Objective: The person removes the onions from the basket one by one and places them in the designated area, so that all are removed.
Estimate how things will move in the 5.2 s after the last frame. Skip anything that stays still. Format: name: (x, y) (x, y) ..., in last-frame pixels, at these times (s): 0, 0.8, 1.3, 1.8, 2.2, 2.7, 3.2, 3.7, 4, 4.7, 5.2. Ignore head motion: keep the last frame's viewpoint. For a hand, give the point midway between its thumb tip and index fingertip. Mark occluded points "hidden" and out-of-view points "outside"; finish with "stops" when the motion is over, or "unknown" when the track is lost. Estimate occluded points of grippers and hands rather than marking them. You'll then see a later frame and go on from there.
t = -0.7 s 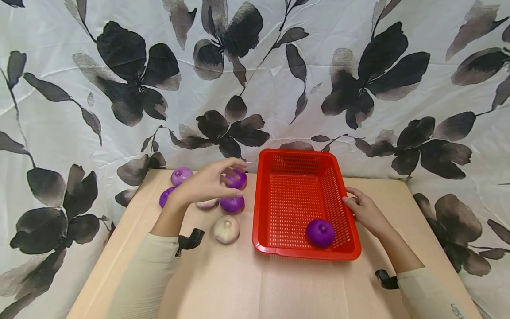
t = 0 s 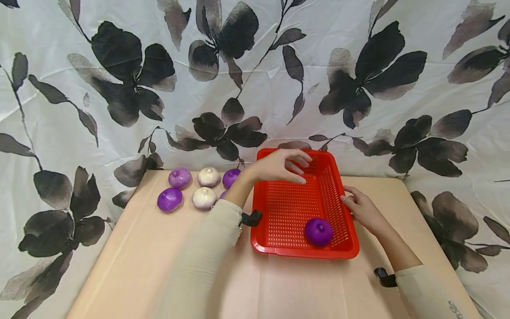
purple onion: (319, 232) (319, 232) (319, 232) (319, 231) (319, 217) (304, 198) (263, 192) (222, 199) (203, 208) (194, 223) (195, 223)
left hand: (307, 172) (323, 211) (323, 226) (321, 228) (322, 214) (304, 195) (261, 189) (217, 195) (199, 206) (189, 221) (190, 221)

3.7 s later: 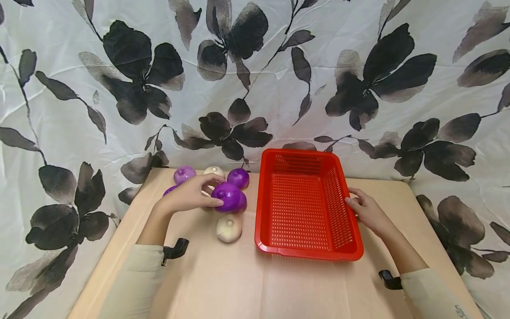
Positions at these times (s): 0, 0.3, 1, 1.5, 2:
purple onion: (227, 198) (208, 207) (199, 221) stops
left hand: (222, 194) (204, 204) (194, 220) stops

